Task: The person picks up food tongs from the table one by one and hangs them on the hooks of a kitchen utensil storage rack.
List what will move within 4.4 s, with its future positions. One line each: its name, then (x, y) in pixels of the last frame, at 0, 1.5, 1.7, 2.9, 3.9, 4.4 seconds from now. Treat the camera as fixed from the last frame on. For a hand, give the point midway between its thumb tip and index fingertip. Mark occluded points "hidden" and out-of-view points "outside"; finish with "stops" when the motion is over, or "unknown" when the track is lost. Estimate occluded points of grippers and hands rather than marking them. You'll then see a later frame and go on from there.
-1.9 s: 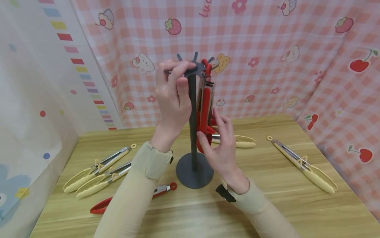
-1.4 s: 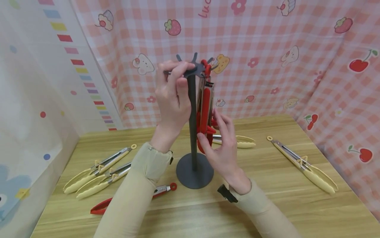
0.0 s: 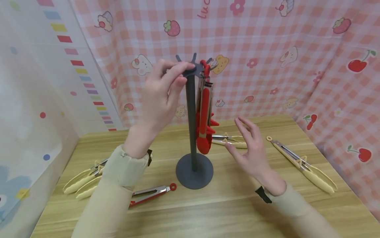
yellow silicone and steel tongs: (303, 165) (303, 165) (303, 165) (288, 153) stops
right hand: (227, 130) (267, 142) (269, 142) (276, 145) (278, 149) (279, 150)

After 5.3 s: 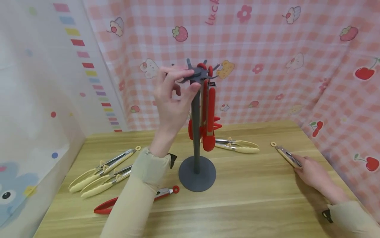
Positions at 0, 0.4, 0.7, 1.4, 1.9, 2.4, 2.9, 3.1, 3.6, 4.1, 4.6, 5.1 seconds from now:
yellow silicone and steel tongs: (293, 161) (293, 160) (293, 161) (291, 158) (289, 154) (284, 149) (277, 146) (273, 145) (266, 143) (261, 139) (259, 137) (255, 134)
right hand: (288, 160) (288, 160) (288, 160) (286, 157) (282, 152) (278, 149) (271, 146) (268, 145) (262, 143) (258, 140) (256, 139) (252, 137)

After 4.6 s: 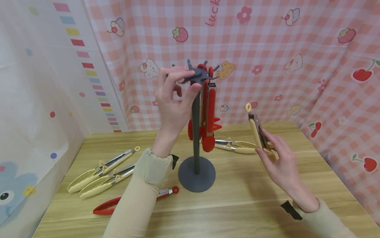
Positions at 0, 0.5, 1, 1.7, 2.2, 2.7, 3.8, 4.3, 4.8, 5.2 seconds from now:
yellow silicone and steel tongs: (259, 138) (255, 135) (247, 130) (238, 126) (235, 123) (232, 120) (226, 119) (223, 120) (221, 121) (217, 120)
right hand: (256, 140) (252, 137) (244, 132) (233, 127) (232, 124) (228, 121) (224, 123) (221, 123) (218, 124) (215, 124)

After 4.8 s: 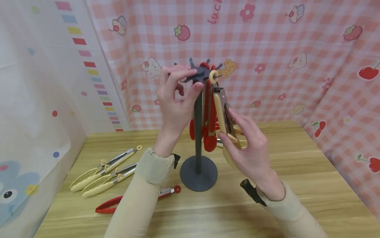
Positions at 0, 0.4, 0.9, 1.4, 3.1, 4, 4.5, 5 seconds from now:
yellow silicone and steel tongs: (223, 120) (220, 119) (216, 121) (213, 122) stops
right hand: (220, 123) (218, 123) (213, 126) (209, 129) (206, 130) (211, 131) (224, 125) (235, 116)

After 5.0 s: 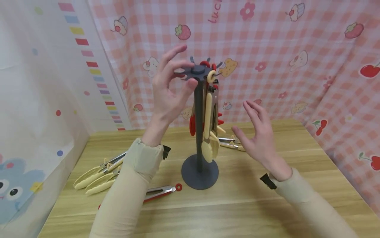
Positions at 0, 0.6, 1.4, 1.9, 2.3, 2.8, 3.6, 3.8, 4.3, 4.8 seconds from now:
left hand: (193, 74) (197, 76) (199, 77) (198, 78) (198, 78) (202, 80) (201, 80) (196, 82) (191, 81) (189, 81)
right hand: (235, 114) (229, 119) (227, 130) (225, 135) (224, 136) (224, 138) (224, 141) stops

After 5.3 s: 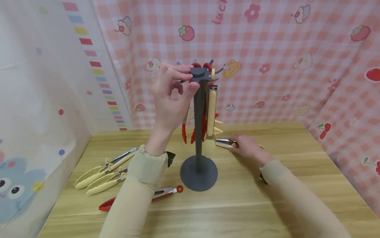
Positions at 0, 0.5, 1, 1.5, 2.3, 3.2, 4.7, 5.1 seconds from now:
yellow silicone and steel tongs: (230, 144) (231, 143) (233, 140) (236, 136) (237, 132) (238, 128) (244, 127) (246, 126)
right hand: (226, 143) (227, 143) (228, 141) (232, 135) (233, 132) (235, 130) (240, 134) (241, 134)

